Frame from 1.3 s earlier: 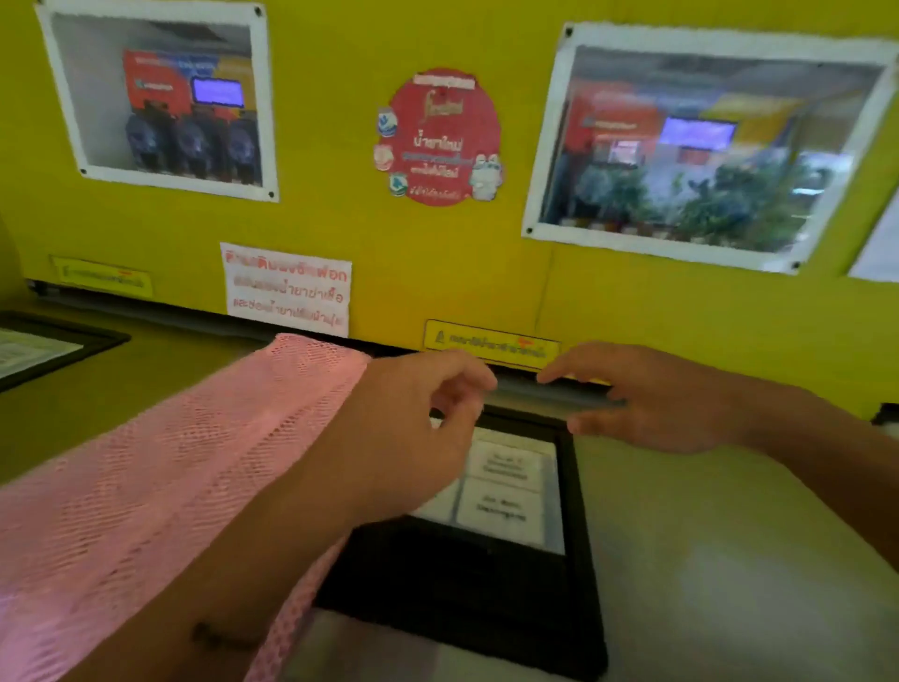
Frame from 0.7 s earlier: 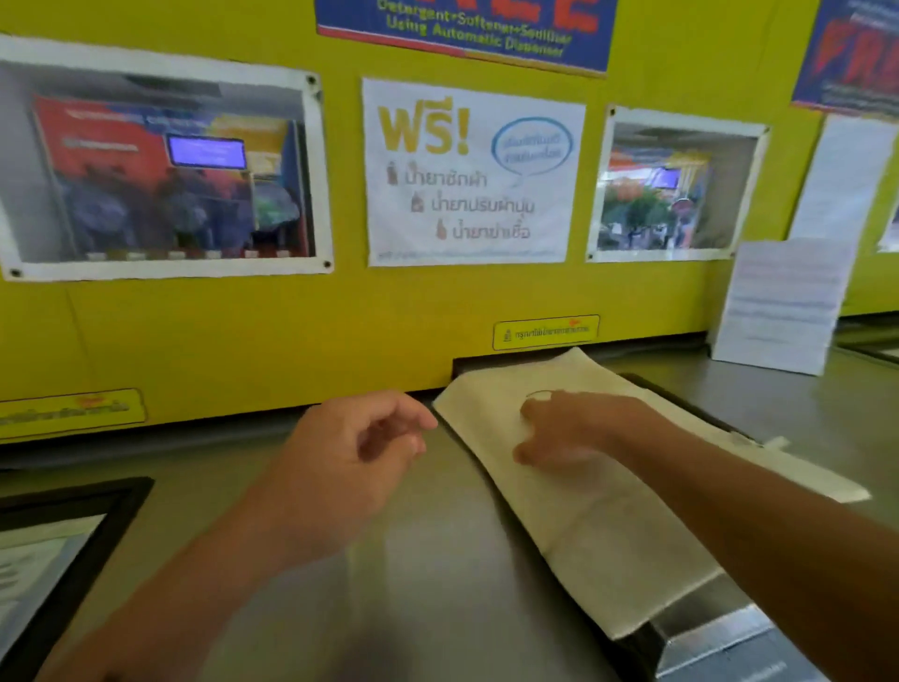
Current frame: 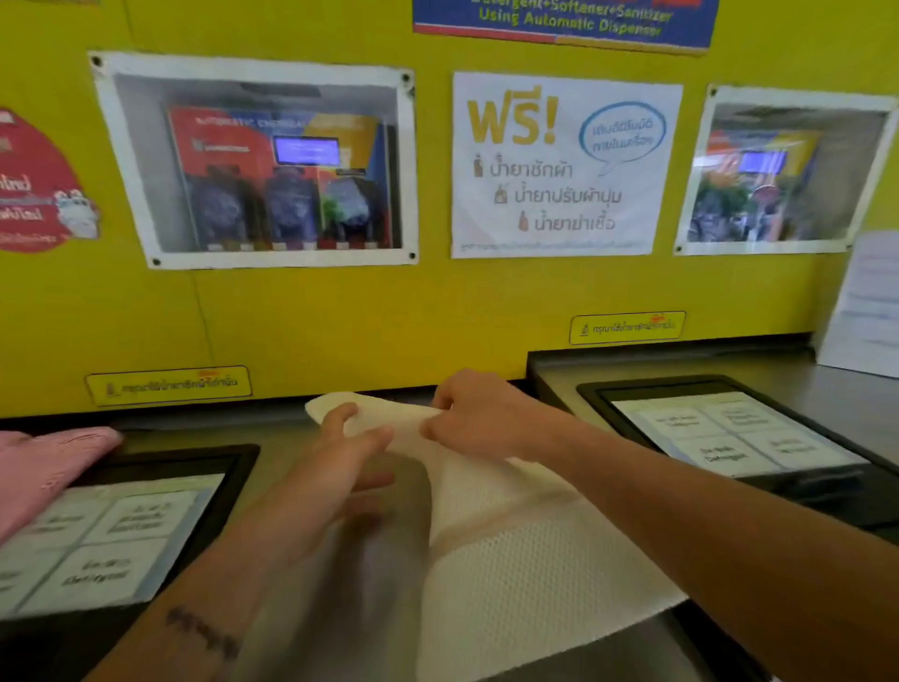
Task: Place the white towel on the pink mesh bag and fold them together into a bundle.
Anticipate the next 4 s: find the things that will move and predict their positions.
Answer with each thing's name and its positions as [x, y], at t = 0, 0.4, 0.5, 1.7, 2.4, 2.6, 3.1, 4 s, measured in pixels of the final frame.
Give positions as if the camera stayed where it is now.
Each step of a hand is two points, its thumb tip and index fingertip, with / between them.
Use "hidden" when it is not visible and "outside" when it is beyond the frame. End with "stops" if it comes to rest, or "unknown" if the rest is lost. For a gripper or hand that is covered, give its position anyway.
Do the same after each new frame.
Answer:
pink mesh laundry bag: [35, 471] [35, 471] [35, 471] [35, 471] [35, 471] [35, 471] outside outside
white towel-like bag with shirt print: [513, 541] [446, 574] [454, 580] outside outside outside outside outside
left hand: [388, 433]/[364, 407] [331, 480]/[313, 434] [343, 499]/[330, 456] outside outside outside outside outside
right hand: [428, 426]/[452, 436] [464, 466]/[474, 434] [469, 470]/[477, 429] outside outside outside outside outside

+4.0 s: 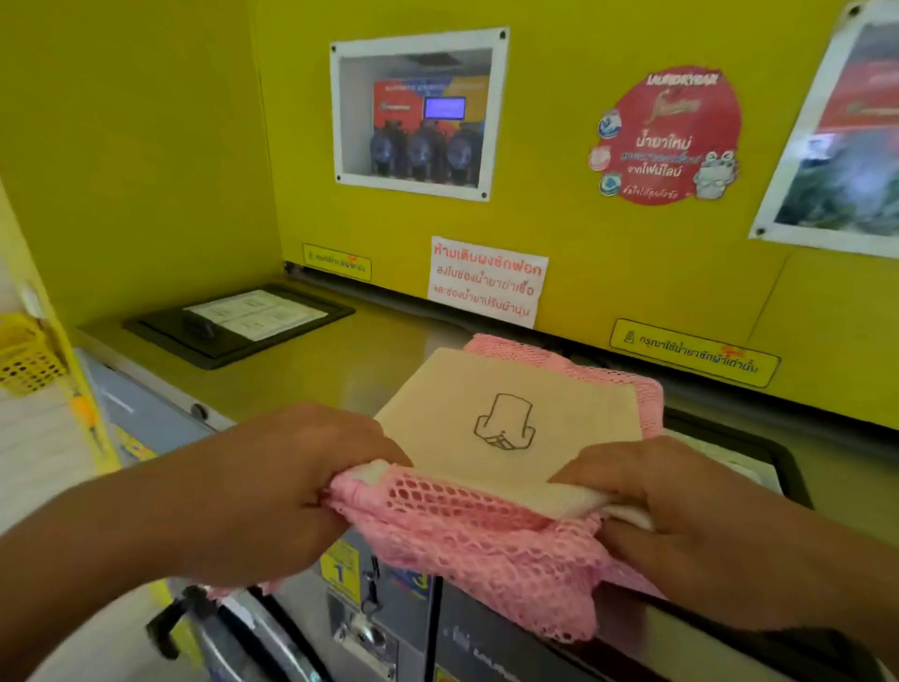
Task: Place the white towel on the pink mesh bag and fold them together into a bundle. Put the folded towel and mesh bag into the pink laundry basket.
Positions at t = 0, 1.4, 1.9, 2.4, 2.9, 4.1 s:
pink mesh laundry bag: [485, 548] [523, 449] [482, 465] [449, 571] outside outside
white towel-like bag with shirt print: [499, 443] [646, 476] [596, 533] outside outside outside
left hand: [372, 494]/[407, 490] [498, 408]/[505, 364] [421, 423]/[380, 392] [372, 560]/[316, 493] outside outside
right hand: [572, 513]/[542, 519] [577, 378]/[582, 370] [549, 411]/[541, 367] [512, 493]/[466, 405] outside/[153, 622] outside

